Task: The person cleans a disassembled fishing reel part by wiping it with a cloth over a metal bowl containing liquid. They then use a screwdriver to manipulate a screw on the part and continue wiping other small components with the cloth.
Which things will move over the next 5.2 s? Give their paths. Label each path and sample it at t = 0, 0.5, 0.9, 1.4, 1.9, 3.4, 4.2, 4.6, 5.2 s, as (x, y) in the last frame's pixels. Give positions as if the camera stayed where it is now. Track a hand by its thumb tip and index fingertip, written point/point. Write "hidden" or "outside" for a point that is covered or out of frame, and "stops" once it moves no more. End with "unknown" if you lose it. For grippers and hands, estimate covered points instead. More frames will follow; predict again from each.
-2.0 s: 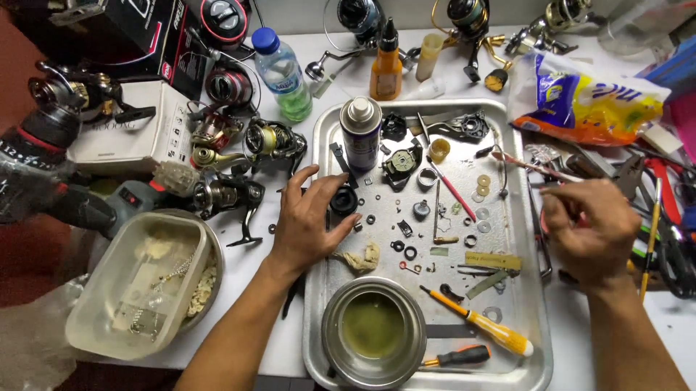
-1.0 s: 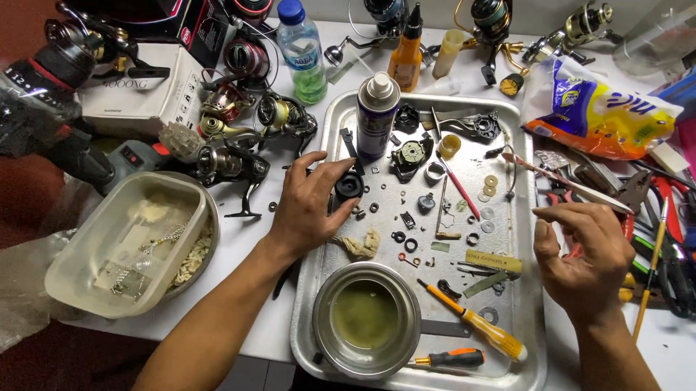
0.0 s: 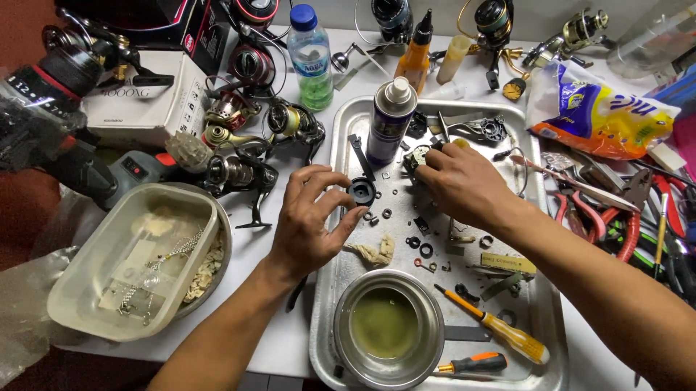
stained beige cloth: (375, 252) (375, 252) (375, 252) (369, 253) (443, 230) (448, 254) (435, 244) (467, 266) (439, 252)
small dark curved reel cover: (411, 197) (407, 217) (402, 228) (385, 218) (397, 222) (423, 245) (412, 242) (421, 252) (417, 249)
left hand: (365, 208)/(349, 210) (392, 232)/(392, 212) (386, 234)/(390, 218) (374, 224)/(373, 210) (388, 235)/(391, 223) (425, 260)/(424, 247) (417, 251)/(414, 240) (413, 257)/(418, 242) (417, 261)/(420, 246)
right hand: (430, 182)/(428, 178) (416, 229)/(417, 225) (407, 244)/(404, 220) (389, 259)/(381, 253) (445, 245)/(453, 241) (450, 259)/(445, 247) (442, 262)/(432, 245) (486, 258)/(482, 259) (439, 258)/(444, 258)

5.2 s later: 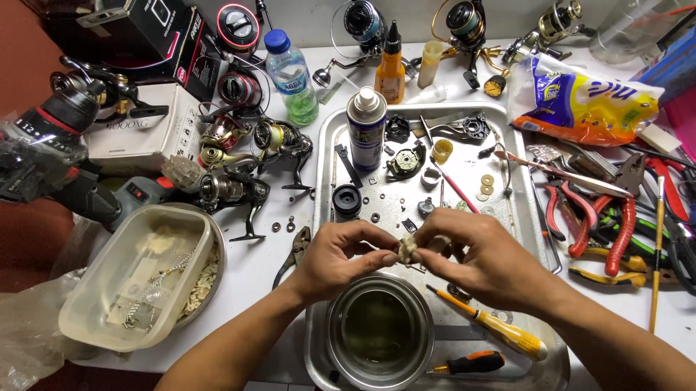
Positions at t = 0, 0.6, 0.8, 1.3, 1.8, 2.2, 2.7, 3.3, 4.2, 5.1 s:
stained beige cloth: (410, 250) (408, 252) (408, 254) (422, 230) (434, 237) (436, 248) (440, 263) (445, 282) (398, 253) (401, 243)
small dark curved reel cover: (398, 250) (401, 248) (401, 247) (384, 295) (367, 347) (367, 347) (371, 342) (410, 294) hidden hidden
left hand: (394, 261)/(397, 246) (397, 259)/(401, 245) (399, 253)/(403, 241) (414, 270)/(415, 262) (378, 230)/(381, 218) (376, 228)/(382, 221) (380, 244)/(384, 234) (392, 305)/(399, 282) (399, 273)/(402, 254) (399, 265)/(401, 245)
right hand: (415, 256)/(420, 256) (409, 257)/(412, 245) (411, 253)/(407, 247) (415, 232)/(416, 224) (422, 245)/(417, 232) (380, 344)/(396, 332) (387, 353)/(387, 354) (422, 301)/(420, 303) (426, 268)/(398, 251) (425, 270)/(411, 243)

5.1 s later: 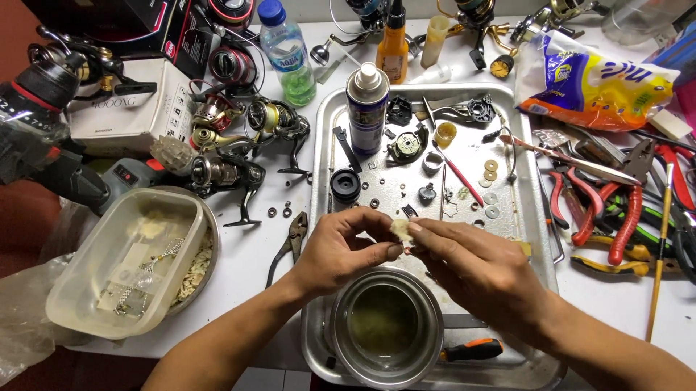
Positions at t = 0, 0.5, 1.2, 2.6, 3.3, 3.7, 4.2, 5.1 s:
stained beige cloth: (401, 230) (393, 227) (419, 225) (412, 223) (411, 235) (406, 230) (404, 233) (409, 236)
small dark curved reel cover: hidden hidden (401, 235) (408, 234) (399, 224) (401, 237) (403, 254) (398, 247)
left hand: (399, 252)/(401, 232) (398, 251)/(395, 227) (393, 248)/(385, 217) (377, 223)/(367, 207) (393, 243)/(398, 228) (397, 251)/(403, 223) (395, 250)/(409, 226) (405, 260)/(406, 246)
right hand: (426, 258)/(412, 230) (415, 262)/(400, 227) (435, 245)/(429, 215) (418, 249)/(409, 217) (405, 252)/(412, 239) (425, 243)/(416, 231) (429, 249)/(411, 229) (424, 253)/(416, 235)

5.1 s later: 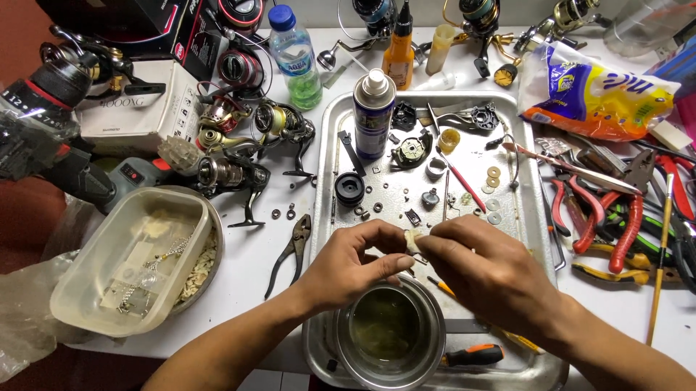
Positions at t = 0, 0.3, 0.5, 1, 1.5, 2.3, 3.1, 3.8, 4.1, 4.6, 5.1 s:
stained beige cloth: (414, 240) (430, 239) (421, 252) (422, 244) (424, 236) hidden (448, 248) (457, 235) (460, 231) (494, 293) (493, 316)
small dark curved reel cover: (403, 250) (402, 248) (412, 258) (415, 258) (416, 263) (419, 272) (405, 257) (410, 252) (368, 215) (378, 223) hidden
left hand: (409, 264)/(411, 250) (395, 240)/(407, 228) (404, 259)/(414, 241) (408, 266)/(410, 250) (405, 267)/(403, 246) (411, 278)/(413, 256) (396, 256)/(406, 241) (413, 265)/(408, 246) (370, 219)/(377, 194) (376, 234)/(379, 221) (385, 202)/(386, 198)
right hand: (429, 257)/(422, 239) (449, 252)/(446, 233) (424, 257)/(419, 247) (420, 265)/(424, 248) (429, 251)/(434, 242) (422, 278)/(417, 272) (458, 261)/(452, 249) (422, 256)/(420, 259) (468, 248)/(461, 238) (486, 308)/(493, 307) (494, 325)/(493, 322)

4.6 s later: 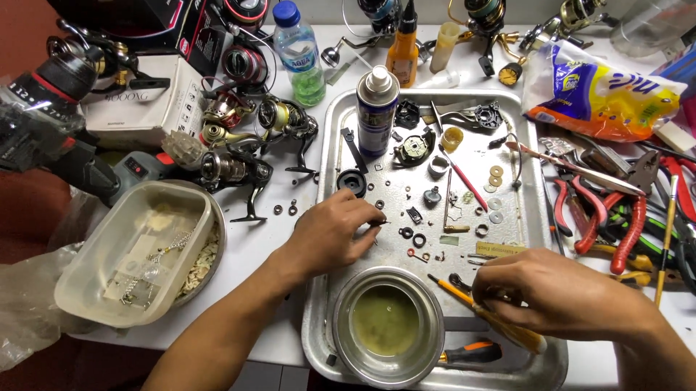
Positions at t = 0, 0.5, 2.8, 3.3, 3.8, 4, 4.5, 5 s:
stained beige cloth: (495, 295) (497, 320) (496, 326) (494, 319) hidden hidden hidden (436, 307)
small dark curved reel cover: (381, 223) hidden (399, 218) stops
small black ring: (419, 240) (419, 240) (419, 240) (419, 240) (419, 240) (419, 240) (423, 261) (391, 309)
left hand: (378, 234)/(382, 221) (388, 202)/(389, 199) unknown
right hand: (487, 309)/(493, 309) (495, 327)/(494, 324) (480, 330)/(456, 307) (475, 318)/(456, 294) (435, 253)/(431, 236) (429, 253)/(426, 236) (431, 277)/(429, 256) (421, 312)/(421, 291)

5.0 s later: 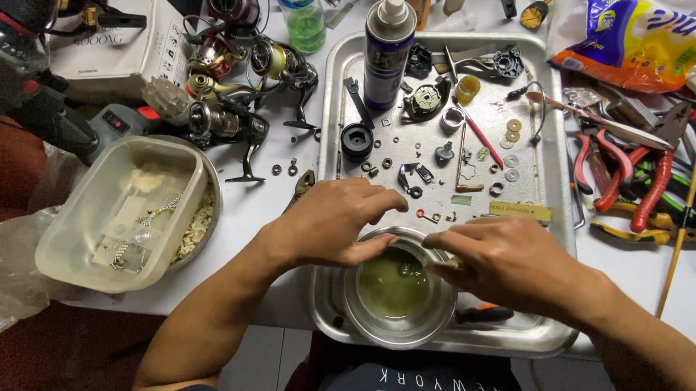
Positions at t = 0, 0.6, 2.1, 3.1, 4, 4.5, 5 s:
stained beige cloth: (451, 262) (514, 261) (527, 278) (527, 278) hidden hidden hidden
small black ring: (407, 269) (407, 269) hidden hidden (415, 256) hidden hidden
left hand: (393, 238)/(402, 213) (385, 232)/(401, 205) (394, 278)/(376, 265) (389, 266)/(379, 259) (407, 271)/(423, 241) (409, 266)/(416, 217) (411, 270)/(423, 216)
right hand: (431, 269)/(431, 248) (509, 275)/(502, 254) (583, 111)/(594, 101) (580, 113)/(592, 105) (449, 263)/(453, 245) (416, 262)/(420, 241) (415, 263)/(419, 244)

